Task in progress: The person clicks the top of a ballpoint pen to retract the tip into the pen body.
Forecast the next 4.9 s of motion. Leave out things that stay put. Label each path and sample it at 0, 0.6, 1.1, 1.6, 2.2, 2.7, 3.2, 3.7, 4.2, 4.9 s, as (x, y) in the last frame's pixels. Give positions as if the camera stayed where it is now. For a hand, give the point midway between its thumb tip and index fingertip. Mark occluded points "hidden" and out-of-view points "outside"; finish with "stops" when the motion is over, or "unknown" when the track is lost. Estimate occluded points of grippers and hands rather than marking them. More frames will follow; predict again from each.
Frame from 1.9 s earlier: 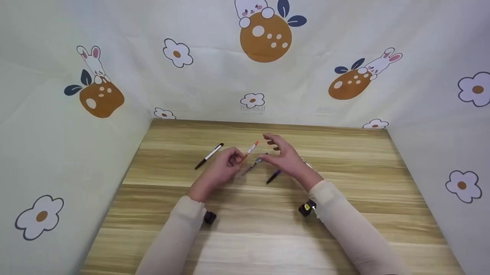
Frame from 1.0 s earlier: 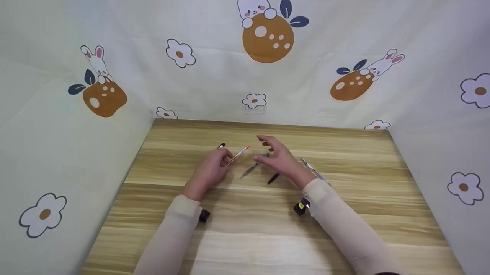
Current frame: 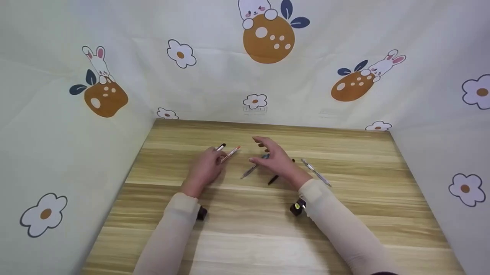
left hand: (222, 162) (223, 162) (222, 162) (221, 164) (220, 163) (228, 162) (244, 167) (251, 169) stops
right hand: (248, 150) (249, 150) (250, 151) (253, 152) (260, 153) (266, 156) (271, 159) (276, 162) stops

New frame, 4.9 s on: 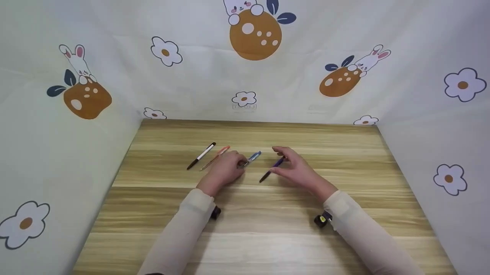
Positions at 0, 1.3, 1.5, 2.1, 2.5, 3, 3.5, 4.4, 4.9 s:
clear pen with blue top: (247, 163) (257, 154) (261, 154) (265, 155) (265, 156) stops
left hand: (242, 168) (251, 162) (255, 163) (261, 166) (262, 167) stops
right hand: (269, 161) (272, 145) (271, 142) (267, 141) (265, 141) stops

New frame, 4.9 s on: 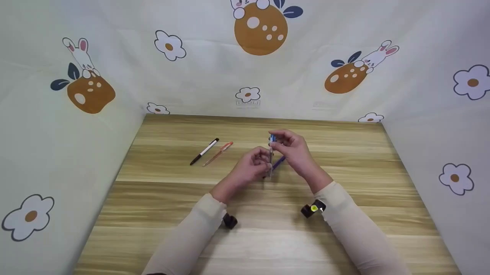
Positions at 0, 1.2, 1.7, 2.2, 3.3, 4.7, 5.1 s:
clear pen with blue top: (271, 155) (272, 154) (271, 154) (265, 154) (249, 155) (234, 155) (233, 156)
left hand: (268, 164) (268, 164) (267, 165) (261, 164) (243, 164) (228, 162) (228, 160)

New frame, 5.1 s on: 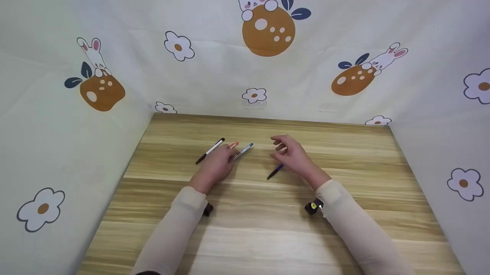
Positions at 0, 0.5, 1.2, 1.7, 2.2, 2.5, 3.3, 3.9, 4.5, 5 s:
left hand: (233, 160) (234, 160) (232, 162) (231, 162) (241, 158) (252, 159) (270, 166) (274, 169) stops
right hand: (268, 148) (269, 149) (269, 150) (272, 149) (279, 151) (286, 154) (297, 158) (301, 160) stops

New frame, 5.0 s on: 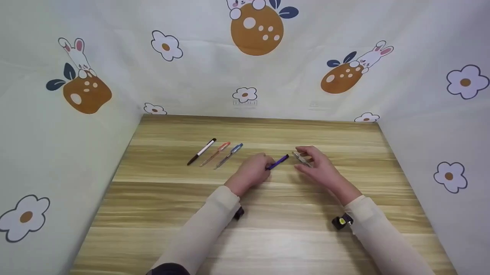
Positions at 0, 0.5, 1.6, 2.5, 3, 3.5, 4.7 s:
purple and black pen: (275, 164) (275, 163) (279, 156) stops
left hand: (267, 171) (267, 169) (274, 163) stops
right hand: (293, 159) (293, 158) (289, 146) (284, 140) (281, 141) (279, 139) (276, 138)

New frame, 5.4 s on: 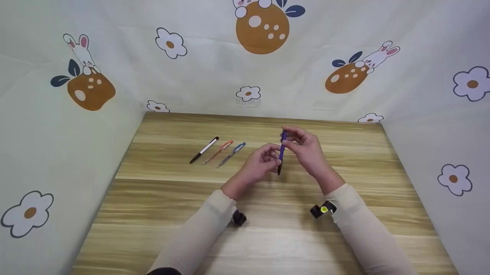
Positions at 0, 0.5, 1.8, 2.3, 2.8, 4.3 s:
purple and black pen: (282, 153) (282, 152) (276, 154) (270, 154) (265, 156) (245, 157)
left hand: (278, 159) (279, 159) (272, 161) (266, 160) (260, 161) (242, 162)
right hand: (279, 137) (280, 135) (280, 137) (281, 140) (280, 143) (269, 147)

